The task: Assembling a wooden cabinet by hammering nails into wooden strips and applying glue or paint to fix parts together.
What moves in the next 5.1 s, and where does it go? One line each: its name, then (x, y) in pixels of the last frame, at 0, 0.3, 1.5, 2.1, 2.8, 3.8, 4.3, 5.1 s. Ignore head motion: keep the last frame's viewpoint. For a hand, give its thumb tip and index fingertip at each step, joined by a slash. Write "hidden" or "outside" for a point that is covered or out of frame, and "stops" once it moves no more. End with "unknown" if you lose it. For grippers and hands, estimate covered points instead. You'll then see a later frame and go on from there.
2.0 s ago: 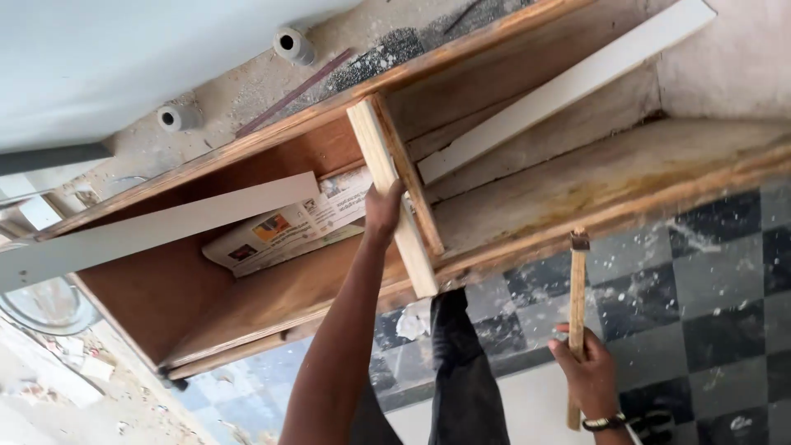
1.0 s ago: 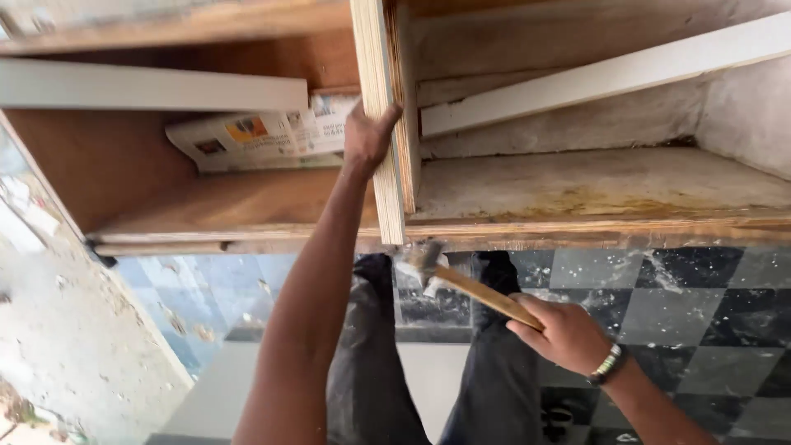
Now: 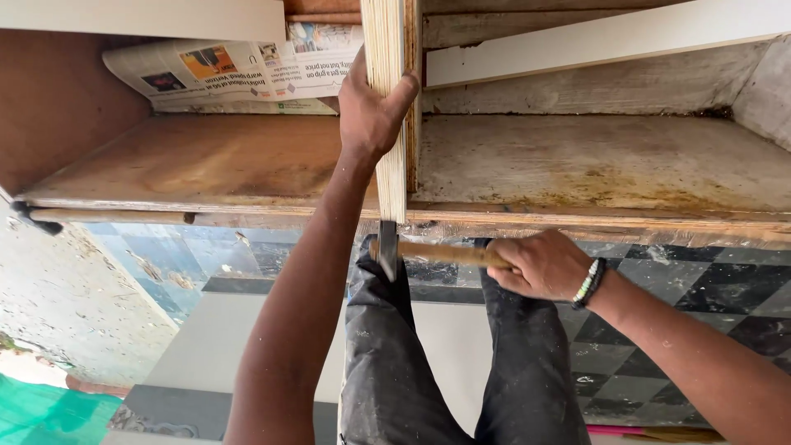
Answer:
wooden-handled hammer: (451, 255) (447, 270) (462, 238) (430, 47) (432, 137) (438, 250) (487, 241) (484, 128)
short thick white-faced plywood strip: (388, 87) (383, 86) (378, 79) (387, 70) (388, 71) (383, 67) (367, 92) (397, 50)
left hand: (412, 74)/(391, 60) (411, 75)/(399, 65) (430, 80)/(379, 24) (415, 90)/(387, 38) (413, 86)/(396, 60) (394, 59)/(392, 41) (316, 198)/(298, 179) (417, 166)/(378, 148)
right hand: (493, 276)/(496, 263) (486, 276)/(502, 268) (495, 259)/(506, 243) (463, 110)/(481, 112) (467, 164)/(474, 160) (464, 253)/(488, 243) (492, 239)/(515, 223) (496, 159)/(517, 139)

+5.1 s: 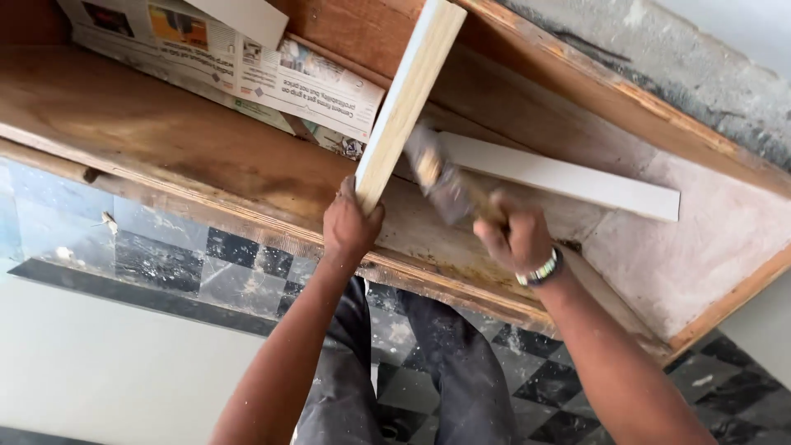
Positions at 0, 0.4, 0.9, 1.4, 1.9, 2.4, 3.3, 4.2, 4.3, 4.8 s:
wooden-handled hammer: (463, 194) (466, 124) (351, 152) (320, 187) (314, 134) (386, 36) (522, 262) (491, 111) (502, 117) (415, 286)
short thick white-faced plywood strip: (407, 105) (401, 109) (368, 113) (363, 122) (363, 122) (393, 126) (402, 117) (391, 123) (389, 133) (388, 151)
left hand: (381, 207)/(349, 178) (378, 207)/(355, 183) (342, 224)/(293, 184) (168, 173)/(121, 178) (206, 168)/(141, 175) (399, 181)/(364, 137) (410, 167)/(368, 118) (397, 164)/(375, 127) (402, 167)/(376, 126) (355, 132)/(388, 120)
right hand: (470, 221)/(482, 212) (474, 161)/(487, 175) (383, 187)/(409, 180) (326, 193)/(355, 181) (325, 151)/(355, 138) (413, 19)/(435, 16) (518, 288)/(514, 279) (498, 142)/(517, 138) (503, 151)/(524, 151) (444, 289)/(451, 275)

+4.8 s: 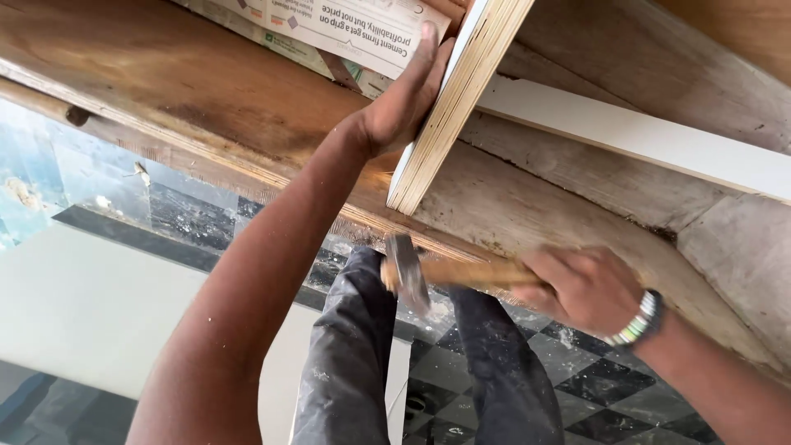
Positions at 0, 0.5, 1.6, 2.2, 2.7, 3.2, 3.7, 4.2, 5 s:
wooden-handled hammer: (482, 273) (603, 332) (475, 69) outside outside outside outside outside (411, 11)
short thick white-faced plywood strip: (461, 80) (474, 70) (490, 29) (473, 34) (462, 34) outside (466, 18) (393, 28) (449, 62)
left hand: (423, 37)/(467, 30) (364, 8)/(397, 20) (455, 149)/(407, 90) (443, 130)/(414, 91) (451, 140)/(407, 89) (447, 139)/(410, 89) (422, 125)/(405, 106) (434, 157)/(418, 178) (408, 125)/(432, 124)
right hand: (526, 283)/(534, 263) (598, 353)/(584, 375) (473, 139)/(522, 74) outside outside outside outside outside (390, 5)/outside

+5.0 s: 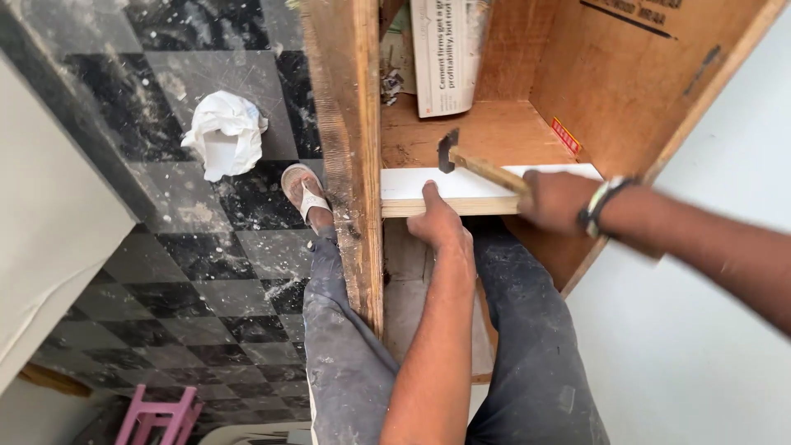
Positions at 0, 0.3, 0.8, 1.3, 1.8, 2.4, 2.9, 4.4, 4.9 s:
wooden-handled hammer: (519, 185) (594, 131) (670, 209) (679, 256) (602, 282) (611, 243) (545, 220) (546, 273) (680, 300)
left hand: (427, 180)/(428, 186) (457, 214)/(456, 220) (473, 166)/(441, 159) (437, 159)/(412, 162) (424, 191)/(431, 182) (443, 175)/(443, 174) (426, 208)/(419, 184) (192, 182)/(206, 186) (571, 169)/(565, 167)
right hand: (523, 180)/(535, 175) (587, 165)/(586, 164) (659, 242)/(642, 234) (665, 285)/(649, 274) (578, 313)/(575, 294) (599, 256)/(602, 259) (538, 249)/(530, 240) (529, 296)/(525, 281) (667, 331)/(653, 309)

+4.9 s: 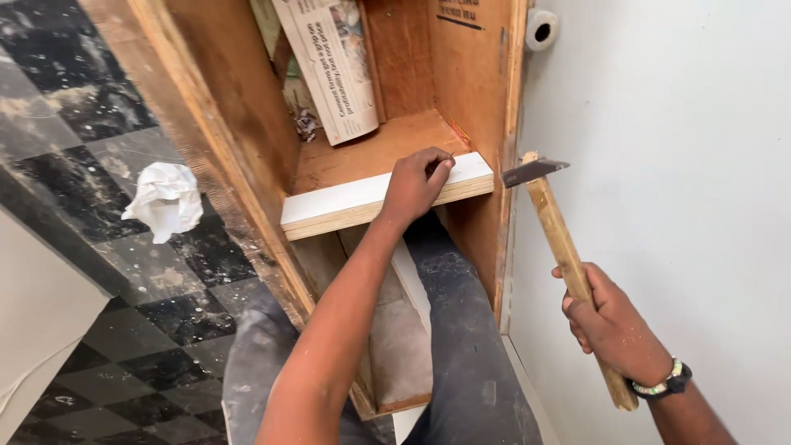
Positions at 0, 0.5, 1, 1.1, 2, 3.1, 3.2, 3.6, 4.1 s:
wooden-handled hammer: (570, 266) (535, 226) (517, 171) (520, 148) (504, 161) (549, 86) (575, 80) (580, 83) (557, 96)
left hand: (448, 165)/(447, 164) (452, 158)/(452, 157) (453, 159)/(452, 159) (453, 160)/(452, 159) (454, 160)/(450, 161) (416, 190)/(416, 160) stops
right hand: (562, 298)/(551, 279) (532, 255)/(523, 245) (511, 204)/(519, 217) (512, 185)/(516, 194) (514, 184)/(518, 188) (536, 130)/(533, 131) (543, 107)/(542, 103) (526, 130)/(530, 131) (540, 137)/(552, 130)

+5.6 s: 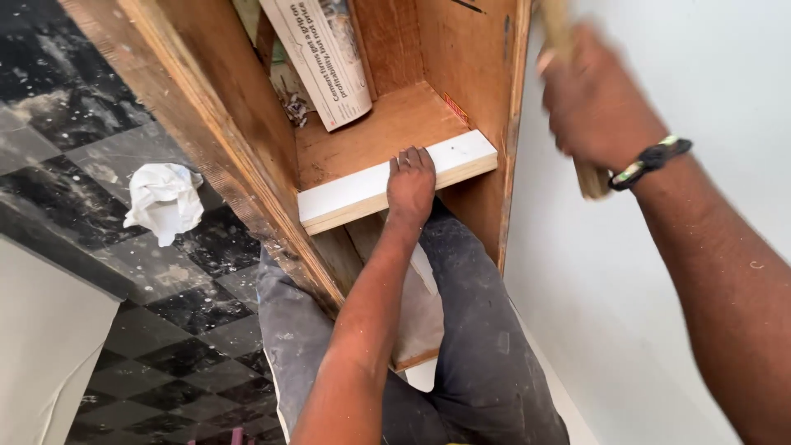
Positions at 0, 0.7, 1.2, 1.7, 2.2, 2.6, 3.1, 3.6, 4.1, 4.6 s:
wooden-handled hammer: (560, 43) (510, 120) (508, 110) (458, 153) (470, 183) (388, 170) (401, 200) (426, 212) (469, 230) (448, 197)
small metal nail: hidden hidden hidden hidden hidden hidden hidden hidden (330, 196) (328, 180)
left hand: (420, 171)/(416, 146) (420, 169)/(417, 144) (421, 172)/(417, 144) (347, 197)/(344, 176) (345, 200)/(340, 194) (148, 215)/(155, 214) (164, 191)/(156, 196) (141, 230)/(142, 230) (334, 197)/(324, 182) (332, 180)/(328, 177)
right hand: (542, 71)/(549, 82) (512, 131)/(535, 146) (511, 137)/(526, 152) (463, 180)/(482, 188) (465, 196)/(478, 206) (392, 196)/(384, 201) (397, 224)/(389, 226) (422, 235)/(412, 240) (466, 261)/(465, 262) (461, 228)/(454, 222)

